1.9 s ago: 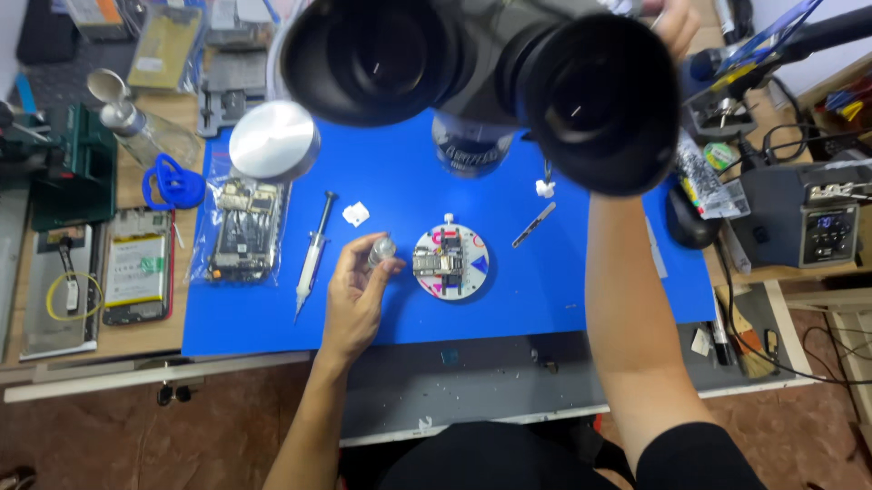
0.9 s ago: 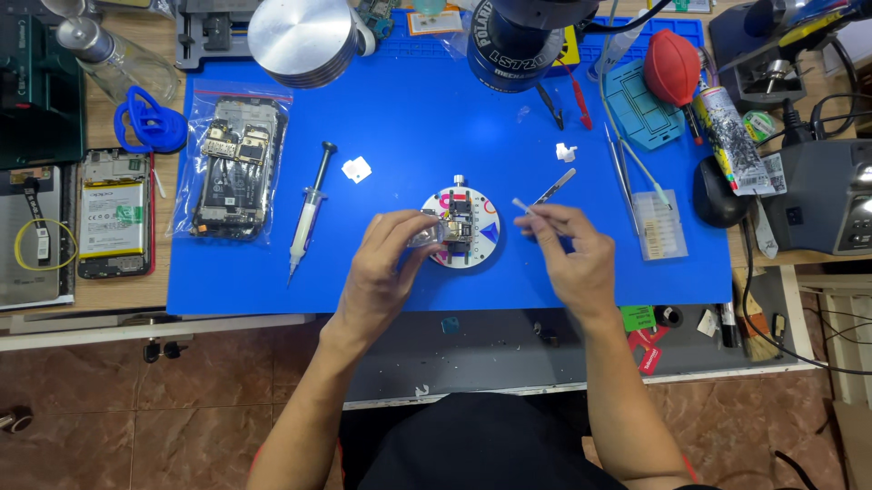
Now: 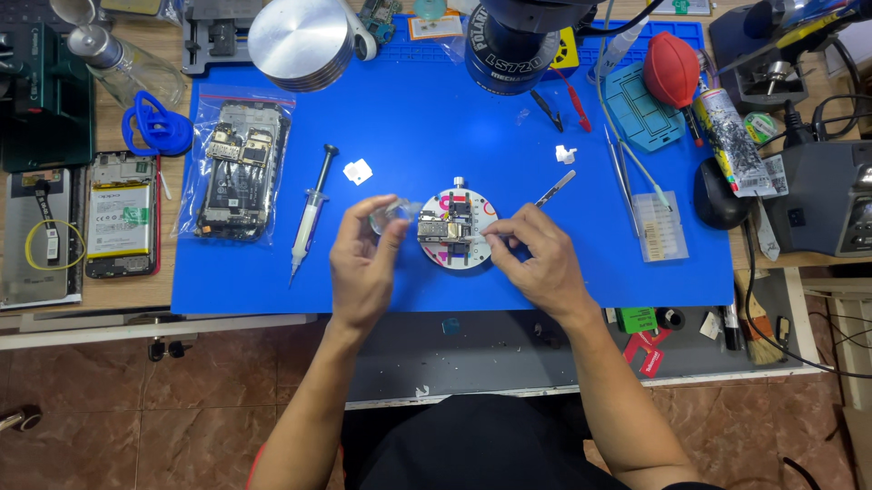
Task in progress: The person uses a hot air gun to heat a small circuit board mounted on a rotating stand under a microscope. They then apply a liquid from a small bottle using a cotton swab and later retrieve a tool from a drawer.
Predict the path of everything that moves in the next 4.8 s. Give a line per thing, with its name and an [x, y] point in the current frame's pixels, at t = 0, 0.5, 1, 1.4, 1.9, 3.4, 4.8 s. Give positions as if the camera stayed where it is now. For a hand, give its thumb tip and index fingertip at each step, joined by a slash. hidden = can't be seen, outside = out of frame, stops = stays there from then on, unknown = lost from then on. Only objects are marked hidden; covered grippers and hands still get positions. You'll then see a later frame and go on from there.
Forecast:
small clear needle-tip bottle: [391, 216] [374, 204] [378, 201] stops
left hand: [401, 222]/[396, 197] [376, 209]/[369, 186] [386, 211]/[379, 182] stops

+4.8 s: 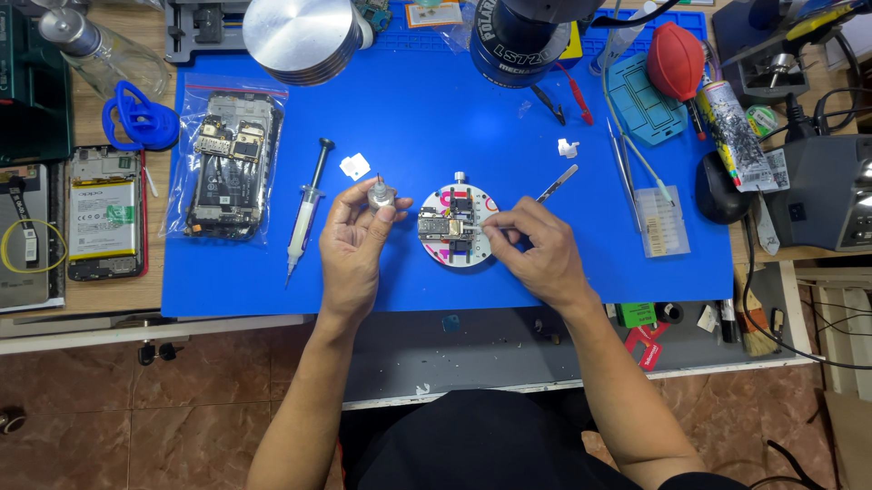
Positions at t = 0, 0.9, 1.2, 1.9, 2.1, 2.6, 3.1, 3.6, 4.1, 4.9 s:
small clear needle-tip bottle: [381, 197] [381, 198] [383, 197] [401, 180] [408, 167] [417, 229] [446, 230] [446, 228] [380, 194] [384, 196]
white cotton swab: [486, 227] [493, 226] [490, 230] [542, 202] [550, 199] [513, 220] [512, 218] [533, 195] [492, 225] [501, 226]
left hand: [390, 209]/[380, 180] [391, 209]/[381, 179] [393, 209]/[382, 180] [415, 191]/[397, 164] [419, 178]/[406, 149] [428, 234]/[433, 202] [436, 240]/[456, 222] [437, 236]/[454, 216] [384, 207]/[376, 181] [392, 210]/[384, 177]
right hand: [487, 228]/[486, 224] [493, 226]/[491, 224] [491, 228]/[490, 223] [547, 212]/[532, 205] [542, 214]/[537, 186] [509, 225]/[510, 214] [509, 222]/[503, 217] [523, 223]/[522, 194] [488, 232]/[486, 224] [485, 229]/[484, 225]

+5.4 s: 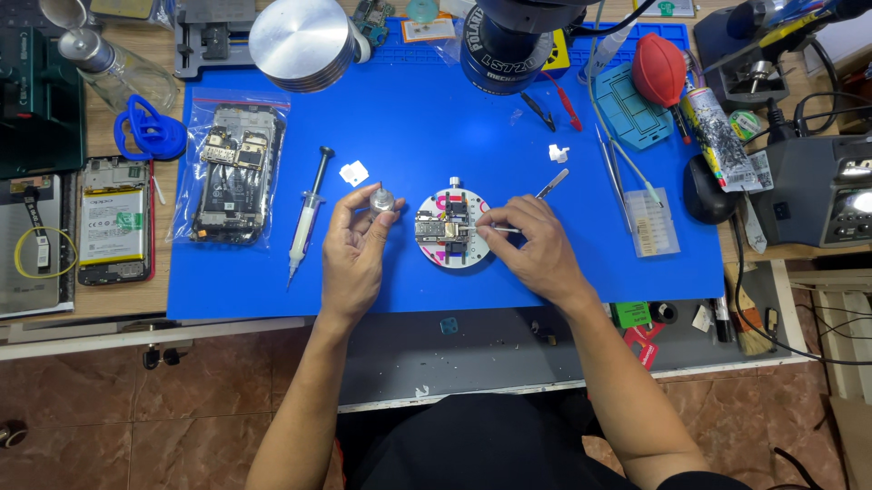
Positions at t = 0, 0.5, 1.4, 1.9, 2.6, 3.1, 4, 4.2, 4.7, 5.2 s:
small clear needle-tip bottle: [381, 201] [382, 203] [395, 168] stops
white cotton swab: [493, 227] [498, 229] [549, 176] stops
left hand: [391, 214]/[384, 185] [392, 215]/[382, 187] [398, 189]/[381, 149] [350, 193]/[354, 173] [362, 189]/[356, 160] [364, 169]/[361, 155] [493, 266]/[507, 259] [569, 276]/[592, 276] [591, 270]/[608, 270] [539, 287]/[552, 276]
right hand: [481, 231]/[482, 227] [484, 230]/[484, 226] [605, 187]/[596, 172] [555, 162]/[560, 151] [559, 151]/[558, 138] [595, 180]/[592, 169] [603, 314]/[594, 317] [649, 333]/[645, 337] [571, 354]/[576, 342] [557, 339]/[566, 333]

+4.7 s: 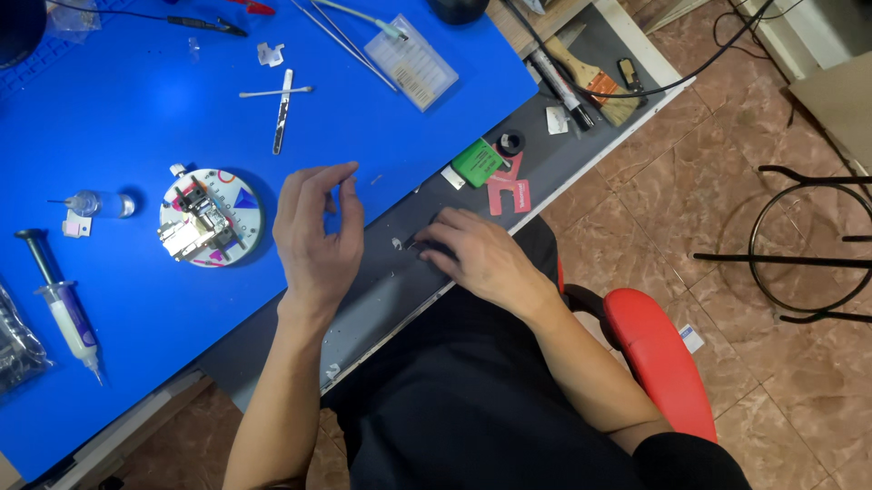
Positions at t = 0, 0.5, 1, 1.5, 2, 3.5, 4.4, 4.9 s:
small metal shield plate: [413, 246] [372, 250] [274, 234] [197, 256] [206, 230] [205, 232] [195, 232] [196, 235]
left hand: [339, 177]/[353, 166] [294, 234]/[291, 216] [244, 286]/[248, 277] [172, 275]/[136, 251] [192, 236]/[172, 217] [199, 235]/[176, 217] [197, 236]/[166, 211] [139, 315]/[135, 309]
right hand: [421, 256]/[424, 240] [374, 261]/[379, 250] [266, 250]/[266, 241] [206, 279]/[185, 271] [239, 187]/[228, 186] [237, 190]/[228, 188] [242, 190]/[227, 187] [190, 251]/[176, 245]

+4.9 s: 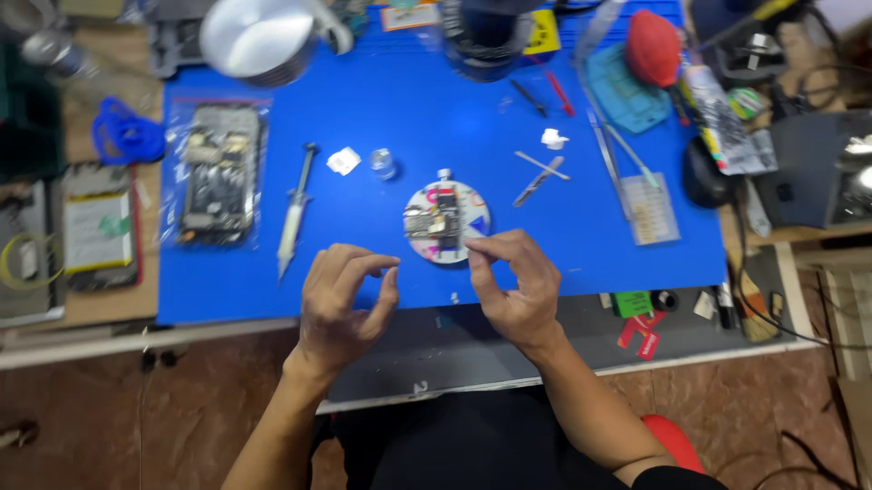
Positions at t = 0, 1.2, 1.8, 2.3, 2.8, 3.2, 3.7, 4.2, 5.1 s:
white tool drawer: [150, 342] [107, 362] [139, 402] [155, 397] stops
left hand: [393, 267]/[398, 262] [225, 375]/[216, 348] [163, 426]/[167, 408] [125, 408]/[131, 394] [110, 393]/[109, 386] [216, 398]/[210, 383] [159, 348]/[162, 335] [198, 334]/[202, 334] [199, 329]/[190, 325]
right hand: [471, 250]/[467, 240] [227, 397]/[209, 368] [219, 481]/[219, 460] [225, 434]/[223, 415] [240, 421]/[235, 399] [255, 411]/[245, 385] [256, 411]/[252, 386] [258, 413]/[256, 388] [253, 407]/[251, 385]

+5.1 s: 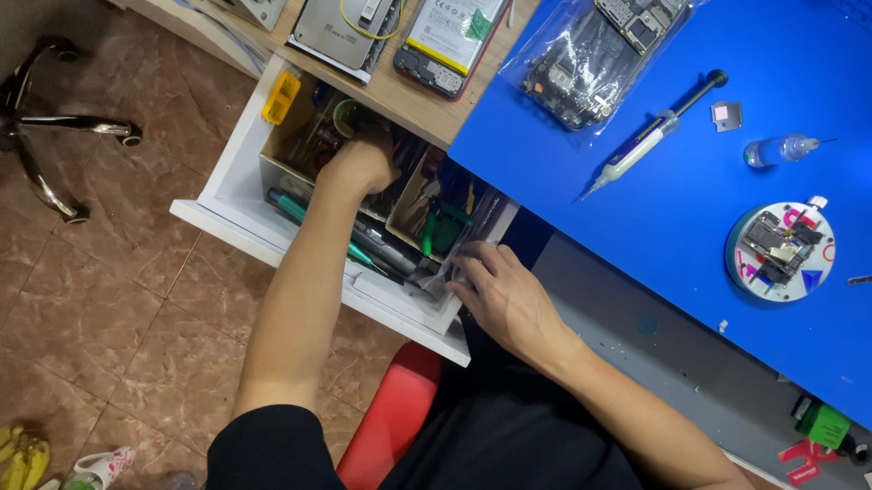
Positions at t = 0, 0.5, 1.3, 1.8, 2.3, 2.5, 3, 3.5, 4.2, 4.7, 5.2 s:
white tool drawer: [356, 207] [356, 207] [356, 207] [356, 207] [356, 207] [356, 207] [356, 207] [356, 207] [380, 230] [429, 211] [543, 196]
thin blue-handled brush: hidden hidden hidden hidden hidden [421, 224] [506, 231] [501, 247] [635, 250] [663, 305] outside
left hand: [399, 170]/[383, 158] [397, 177]/[384, 164] [414, 171]/[386, 145] [406, 161]/[411, 152] [415, 167]/[423, 157] [413, 167]/[409, 155] [410, 186]/[407, 193] [482, 252]/[495, 238] [485, 298]/[474, 262] [485, 272]/[480, 227] [705, 248]/[733, 240]
right hand: [451, 286]/[456, 264] [450, 290]/[458, 271] [452, 290]/[455, 270] [452, 274]/[453, 248] [404, 212]/[412, 196] [402, 217]/[415, 211] [546, 243]/[566, 226] [554, 232]/[536, 240] [679, 238]/[655, 222] [687, 285]/[667, 259] outside

